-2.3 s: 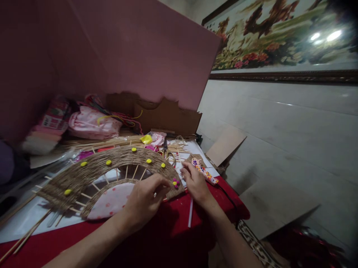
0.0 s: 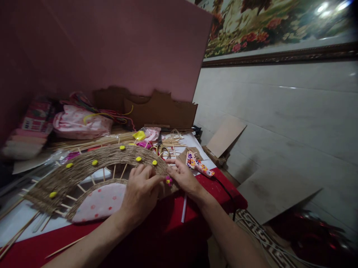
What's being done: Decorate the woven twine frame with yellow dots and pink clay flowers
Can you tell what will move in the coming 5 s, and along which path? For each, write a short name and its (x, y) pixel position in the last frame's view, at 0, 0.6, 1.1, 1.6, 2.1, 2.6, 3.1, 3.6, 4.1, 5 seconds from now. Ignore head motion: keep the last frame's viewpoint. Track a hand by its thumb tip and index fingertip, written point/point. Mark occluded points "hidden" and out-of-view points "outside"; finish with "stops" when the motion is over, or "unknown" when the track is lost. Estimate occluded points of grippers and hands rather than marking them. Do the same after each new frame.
small pink clay petal: hidden hidden hidden hidden hidden hidden hidden (162, 178) (154, 183) (155, 183)
left hand: (158, 179)/(166, 179) (158, 181)/(169, 179) (156, 180)/(164, 178) (157, 181)/(165, 179) (151, 168)/(151, 169) (152, 173)/(150, 174) (156, 182)/(152, 180) (148, 172)/(147, 176) (154, 179)/(150, 187) (155, 180)/(151, 191)
right hand: (166, 167)/(164, 162) (167, 166)/(165, 162) (168, 165)/(165, 161) (168, 166)/(165, 160) (174, 162)/(169, 156) (154, 181)/(150, 180) (158, 188)/(154, 189) (165, 176)/(164, 176) (161, 185)/(151, 181) (162, 186)/(154, 177)

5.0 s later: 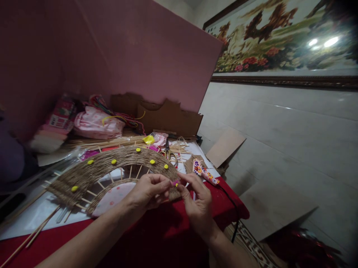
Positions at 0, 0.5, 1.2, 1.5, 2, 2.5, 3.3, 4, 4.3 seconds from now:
small pink clay petal: (173, 183) (171, 183) (174, 182) (171, 183) (171, 182) hidden hidden (177, 187) (179, 191)
left hand: (173, 180)/(168, 191) (174, 185)/(172, 181) (173, 179)/(168, 185) (174, 181)/(169, 187) (174, 180)/(169, 185) (172, 179)/(167, 182) (172, 182)/(168, 179) (176, 190)/(176, 194) (178, 190)/(176, 192)
right hand: (179, 187)/(174, 178) (187, 182)/(182, 179) (181, 186)/(176, 183) (176, 189)/(171, 184) (183, 183)/(180, 180) (191, 169)/(188, 169) (179, 166)/(176, 172) (179, 168)/(175, 169) (180, 168)/(175, 169)

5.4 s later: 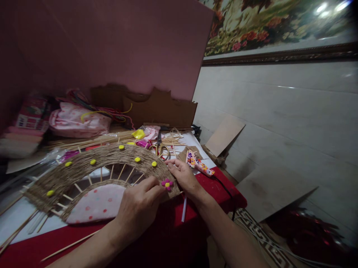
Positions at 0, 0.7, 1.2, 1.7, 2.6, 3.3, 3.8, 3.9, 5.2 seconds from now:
left hand: (163, 190)/(166, 192) (161, 194)/(166, 192) (159, 194)/(166, 186) (163, 192)/(170, 182) (165, 201)/(169, 192) (170, 200)/(174, 186) (167, 192)/(169, 182) (167, 192)/(168, 184) (167, 198)/(169, 187)

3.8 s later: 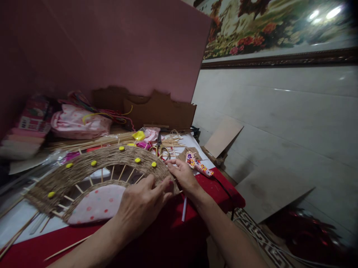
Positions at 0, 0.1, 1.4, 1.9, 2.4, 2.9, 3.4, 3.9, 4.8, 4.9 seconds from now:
pink clay lump: hidden hidden hidden hidden hidden hidden (117, 167) (128, 169) (145, 161) (144, 161)
left hand: (168, 192)/(170, 182) (168, 192)/(169, 184) (168, 197)/(170, 187) (166, 198)/(168, 186) (168, 197)/(170, 181) (144, 174)/(147, 164) (127, 163)/(130, 157) (130, 159)/(135, 160) (149, 162)/(146, 161) (147, 164)/(145, 162)
right hand: (167, 163)/(166, 163) (166, 163)/(166, 164) (167, 163)/(166, 164) (166, 163)/(166, 164) (167, 163)/(166, 164) (169, 159)/(167, 163) (174, 127)/(170, 129) (163, 145)/(159, 146) (148, 164)/(146, 162) (147, 165)/(144, 162)

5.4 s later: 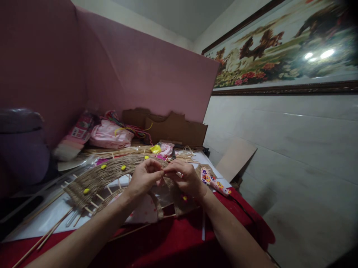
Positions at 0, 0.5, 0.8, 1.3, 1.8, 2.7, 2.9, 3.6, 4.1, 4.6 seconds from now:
pink clay lump: (164, 171) (164, 173) (164, 171) (164, 171) (157, 169) hidden hidden hidden hidden hidden
small pink clay ball: hidden hidden hidden hidden (173, 166) (164, 171) (164, 171) (165, 172) (177, 159) (175, 160)
left hand: (168, 172)/(161, 170) (167, 172)/(164, 168) (167, 169)/(164, 168) (167, 170)/(163, 169) (163, 168)/(162, 164) (168, 169)/(165, 174) (167, 170)/(164, 174) (167, 170)/(164, 175) (157, 170)/(161, 165) (162, 166)/(161, 167)
right hand: (168, 175)/(163, 173) (167, 176)/(165, 175) (167, 177)/(163, 171) (167, 175)/(165, 173) (172, 168)/(171, 169) (168, 172)/(164, 172) (168, 172)/(164, 172) (168, 173)/(164, 174) (179, 159)/(177, 159) (177, 160)/(177, 159)

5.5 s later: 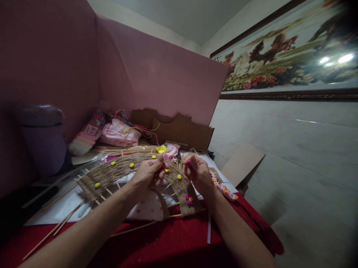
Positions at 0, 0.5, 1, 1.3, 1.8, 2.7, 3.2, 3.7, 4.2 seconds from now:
small pink clay ball: (188, 160) (181, 163) (183, 163) (185, 159) (183, 161) (182, 159) (182, 163) (183, 169) (182, 171)
left hand: (169, 158)/(168, 167) (171, 163)/(172, 167) (175, 168)/(173, 166) (171, 162)/(172, 167) (171, 162)/(172, 166) (179, 172)/(178, 169) (174, 183)/(172, 187) (172, 188)/(172, 191) (170, 188)/(173, 193)
right hand: (190, 157)/(185, 163) (186, 160)/(186, 158) (185, 163)/(185, 160) (189, 158)/(183, 159) (188, 158)/(184, 158) (184, 158)/(183, 157) (182, 163)/(183, 162) (183, 169)/(183, 168) (182, 172)/(182, 171)

